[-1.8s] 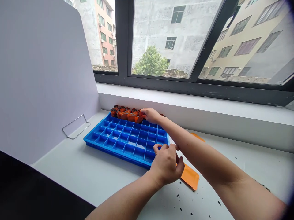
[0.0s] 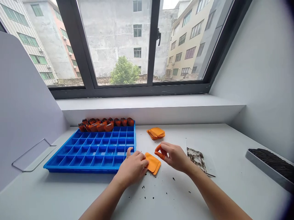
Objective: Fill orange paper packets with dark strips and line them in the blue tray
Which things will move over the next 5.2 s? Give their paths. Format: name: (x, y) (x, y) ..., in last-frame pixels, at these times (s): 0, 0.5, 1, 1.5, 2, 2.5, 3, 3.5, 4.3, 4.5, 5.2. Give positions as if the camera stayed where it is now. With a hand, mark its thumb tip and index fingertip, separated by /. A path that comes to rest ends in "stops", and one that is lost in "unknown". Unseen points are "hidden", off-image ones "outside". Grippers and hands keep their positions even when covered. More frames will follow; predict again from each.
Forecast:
orange paper packet: (151, 162) (152, 157) (156, 153) (157, 166) (157, 162) (155, 159) (152, 156) (148, 150) (146, 149) (147, 150) (149, 151)
small bunch of dark strips: hidden hidden hidden hidden hidden hidden hidden (194, 154) (151, 136) (148, 140) (153, 140)
left hand: (146, 167)/(149, 165) (143, 157)/(149, 159) (149, 157)/(152, 156) (157, 171)/(159, 164) (157, 165)/(156, 167) (153, 162)/(154, 163) (151, 159)/(151, 161) (148, 154)/(148, 154) (146, 152)/(145, 154) (147, 153)/(145, 156) (148, 154)/(146, 157)
right hand: (157, 151)/(159, 154) (158, 150)/(156, 149) (158, 153)/(161, 157) (156, 171)/(165, 165) (154, 167)/(163, 162) (189, 155)/(192, 155) (192, 164)/(194, 162) (196, 153)/(200, 152) (156, 133)/(158, 134) (153, 137)/(155, 137) (158, 137)/(159, 136)

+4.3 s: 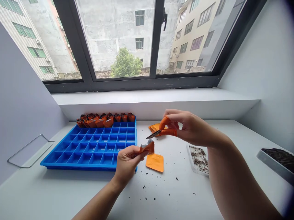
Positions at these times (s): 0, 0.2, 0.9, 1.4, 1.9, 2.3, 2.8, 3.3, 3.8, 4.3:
orange paper packet: (148, 149) (149, 149) (150, 151) (150, 150) (150, 151) (149, 153) (147, 152) (143, 152) (143, 157) (138, 153)
small bunch of dark strips: (153, 134) (150, 139) (155, 139) (153, 144) (149, 146) (148, 148) (145, 146) (142, 148) hidden hidden
left hand: (148, 152)/(146, 154) (148, 153)/(146, 156) (149, 154)/(147, 157) (150, 155)/(148, 156) (151, 156)/(145, 158) (152, 159)/(142, 158) (150, 157)/(139, 157) (149, 156)/(141, 157) (148, 155)/(143, 159) (142, 152)/(139, 156)
right hand: (160, 132)/(162, 132) (156, 136)/(158, 135) (162, 136)/(162, 135) (160, 142)/(162, 140) (154, 143)/(156, 143) (154, 147)/(152, 147) (152, 147)/(149, 145) (151, 151)/(148, 152) (146, 162)/(146, 157) (140, 152)/(143, 152)

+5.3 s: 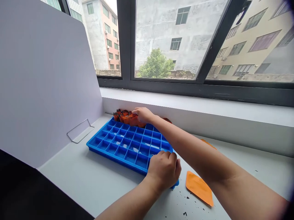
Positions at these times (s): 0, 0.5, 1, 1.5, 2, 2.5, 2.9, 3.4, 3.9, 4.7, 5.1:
orange paper packet: (199, 188) (199, 188) (199, 188) (199, 188) (199, 188) (199, 188) (199, 188) (199, 188) (198, 185) (197, 181) (206, 201)
left hand: (176, 160)/(175, 161) (178, 160)/(177, 161) (178, 161)/(176, 162) (179, 163)/(176, 164) (178, 163)/(176, 163) (178, 163)/(176, 165) (179, 161)/(177, 164) (180, 161)/(181, 165) (181, 162)/(181, 166) (192, 176)/(203, 166) (200, 187)/(208, 184)
right hand: (137, 116)/(134, 118) (140, 115)/(135, 116) (139, 117)/(135, 118) (139, 120)/(136, 120) (133, 122)/(134, 118) (136, 118)/(136, 115) (162, 123)/(159, 123) (208, 172)/(205, 182) (203, 203)/(203, 183) (211, 184)/(213, 188) (212, 193)/(209, 193)

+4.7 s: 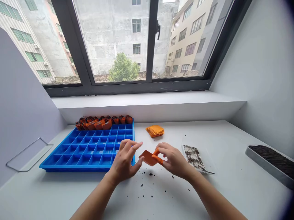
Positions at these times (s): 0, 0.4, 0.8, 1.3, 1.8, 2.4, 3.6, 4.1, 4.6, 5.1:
orange paper packet: (149, 158) (151, 170) (149, 157) (153, 162) (155, 170) (153, 157) (148, 152) (144, 147) stops
small bunch of dark strips: hidden hidden hidden hidden hidden hidden (194, 159) (155, 135) (142, 140) (141, 143)
left hand: (140, 156)/(144, 145) (146, 161)/(149, 157) (145, 158)/(142, 162) (150, 165)/(146, 163) (154, 178)/(155, 171) (147, 160)/(154, 160) (143, 154)/(149, 150) (139, 150)/(144, 145) (139, 150)/(144, 145) (140, 150)/(144, 147)
right hand: (154, 156)/(156, 158) (151, 162)/(150, 163) (151, 162)/(151, 159) (152, 168)/(156, 166) (153, 174)/(159, 168) (151, 165)/(155, 160) (198, 157)/(202, 159) (159, 133)/(159, 130) (143, 133)/(144, 135) (144, 136)/(144, 137)

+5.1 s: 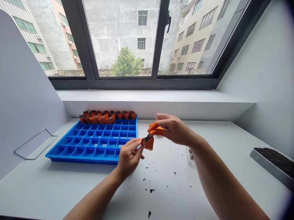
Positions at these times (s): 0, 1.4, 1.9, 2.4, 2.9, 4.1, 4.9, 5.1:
orange paper packet: (148, 143) (143, 141) (140, 140) (141, 140) (141, 141) (109, 120) stops
left hand: (145, 145)/(149, 143) (137, 142)/(141, 141) (135, 142)/(139, 140) (136, 141)/(139, 139) (136, 142)/(140, 141) (140, 148)/(140, 148) stops
right hand: (151, 132)/(150, 133) (146, 141)/(147, 137) (142, 140)/(144, 139) (143, 139)/(146, 137) (142, 140)/(145, 140) (114, 116)/(113, 118) stops

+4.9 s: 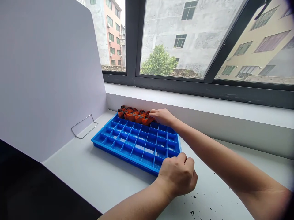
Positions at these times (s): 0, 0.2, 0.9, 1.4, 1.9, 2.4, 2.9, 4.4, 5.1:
right hand: (154, 117)/(152, 118) (153, 117)/(151, 118) (151, 119)/(150, 121) (153, 120)/(154, 117) (254, 168)/(250, 161) outside outside unknown

